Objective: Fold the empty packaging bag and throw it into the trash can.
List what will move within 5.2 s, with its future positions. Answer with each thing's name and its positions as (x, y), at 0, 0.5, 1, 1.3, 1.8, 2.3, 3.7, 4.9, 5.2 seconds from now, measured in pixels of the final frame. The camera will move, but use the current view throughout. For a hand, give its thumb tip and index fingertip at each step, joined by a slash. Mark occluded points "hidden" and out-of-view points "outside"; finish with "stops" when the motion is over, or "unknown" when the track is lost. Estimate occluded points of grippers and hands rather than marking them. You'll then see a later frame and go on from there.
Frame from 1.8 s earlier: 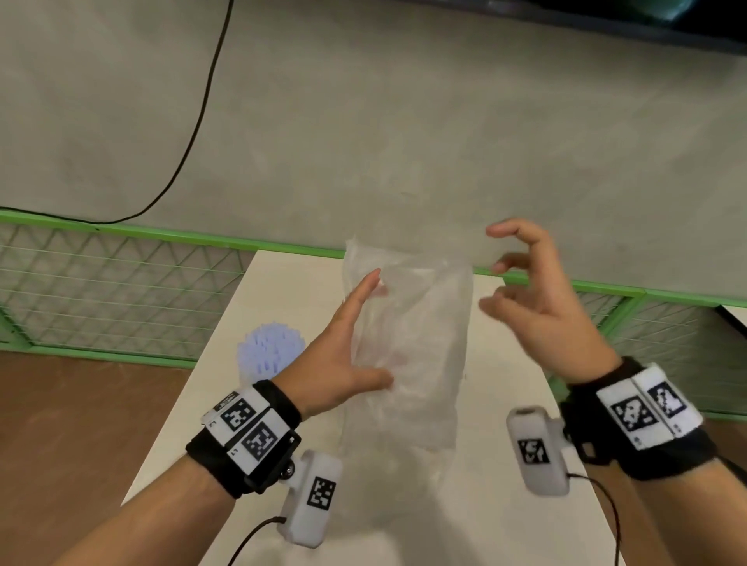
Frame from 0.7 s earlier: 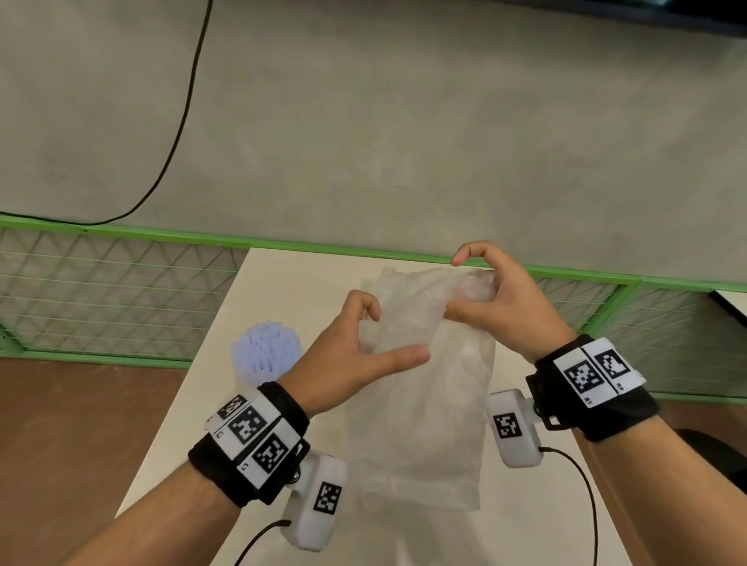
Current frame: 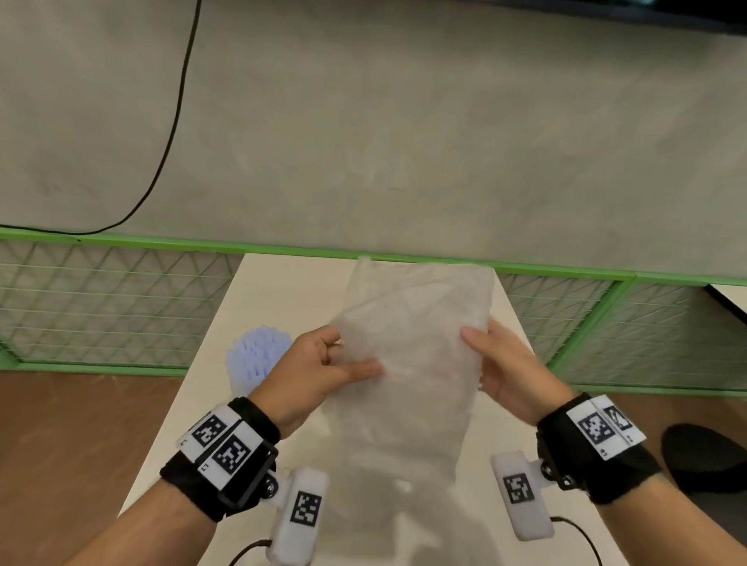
translucent plastic packaging bag: (411, 368) (409, 364) (413, 352) (413, 388) (407, 379) (400, 345) (405, 386) (296, 420) (243, 459)
clear crinkled plastic packaging bag: (359, 473) (359, 473) (359, 473) (359, 473) (359, 473) (359, 473) (359, 473) (359, 473) (328, 483)
left hand: (379, 371)/(377, 346) (363, 357)/(372, 330) (344, 359)/(359, 319) (330, 344)/(350, 352) (355, 404)/(367, 349) (366, 398)/(370, 325) (376, 370)/(375, 358) (275, 446)/(297, 404) (233, 486)/(254, 444)
right hand: (464, 332)/(438, 310) (444, 351)/(425, 347) (447, 340)/(432, 309) (460, 378)/(451, 364) (460, 346)/(443, 315) (437, 361)/(434, 325) (452, 367)/(419, 348) (372, 483)/(367, 462) (364, 521)/(361, 500)

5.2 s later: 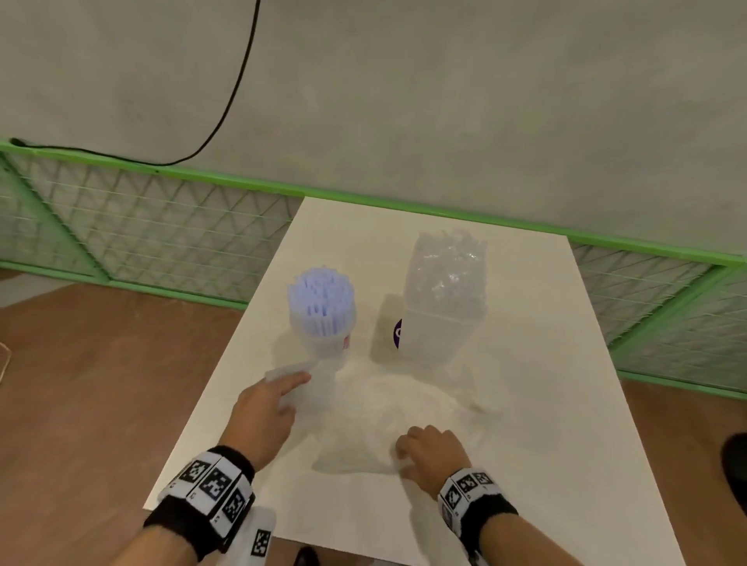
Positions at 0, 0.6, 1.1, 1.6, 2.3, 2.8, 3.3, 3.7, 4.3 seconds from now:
translucent plastic packaging bag: (298, 387) (331, 388) (394, 393) (386, 323) (397, 322) (426, 346) (426, 357) (468, 365) (465, 305)
clear crinkled plastic packaging bag: (391, 420) (426, 393) (529, 395) (567, 439) (540, 316) (580, 271) (569, 285) (579, 298) (522, 268)
left hand: (288, 409)/(308, 376) (364, 415)/(355, 361) (425, 379)/(428, 363) (402, 331)/(419, 324) (430, 351)/(432, 306) (433, 286)/(444, 316) (446, 293)/(439, 311) (465, 349)/(472, 300) (495, 339)/(496, 287)
right hand: (403, 462)/(401, 443) (483, 371)/(476, 348) (550, 333)/(552, 334) (570, 355)/(578, 360) (617, 310)/(607, 288) (559, 336)/(593, 247) (538, 338)/(590, 234) (530, 304)/(594, 239) (493, 341)/(529, 258)

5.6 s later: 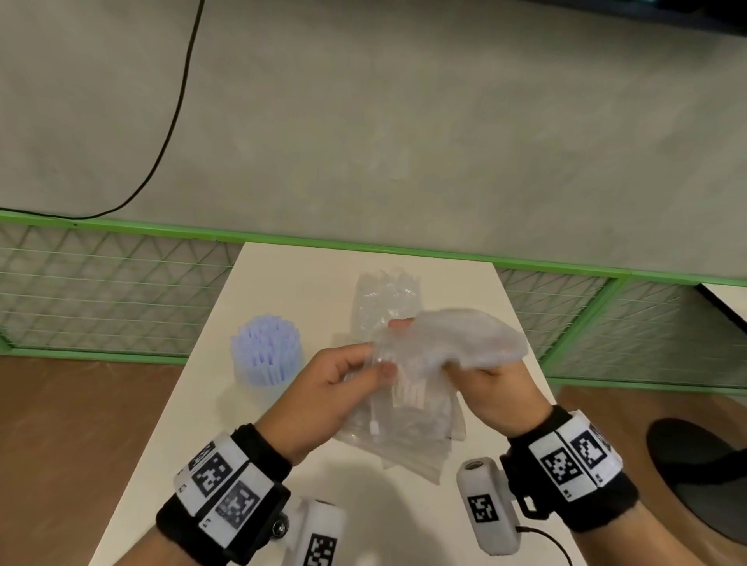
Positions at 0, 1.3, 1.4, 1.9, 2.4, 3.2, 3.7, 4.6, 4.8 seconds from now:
translucent plastic packaging bag: (403, 420) (377, 373) (377, 369) (384, 404) (362, 383) (366, 355) hidden hidden outside
clear crinkled plastic packaging bag: (432, 368) (380, 367) (379, 363) (387, 388) (365, 372) (369, 350) hidden hidden outside
left hand: (398, 363)/(406, 389) (380, 392)/(396, 318) (377, 394)/(378, 302) (390, 380)/(389, 335) (372, 384)/(383, 324) (366, 426)/(380, 305) unknown
right hand: (431, 338)/(412, 324) (422, 317)/(410, 321) (425, 310)/(396, 331) (377, 325)/(407, 297) (373, 348)/(337, 338) (398, 353)/(385, 347) unknown

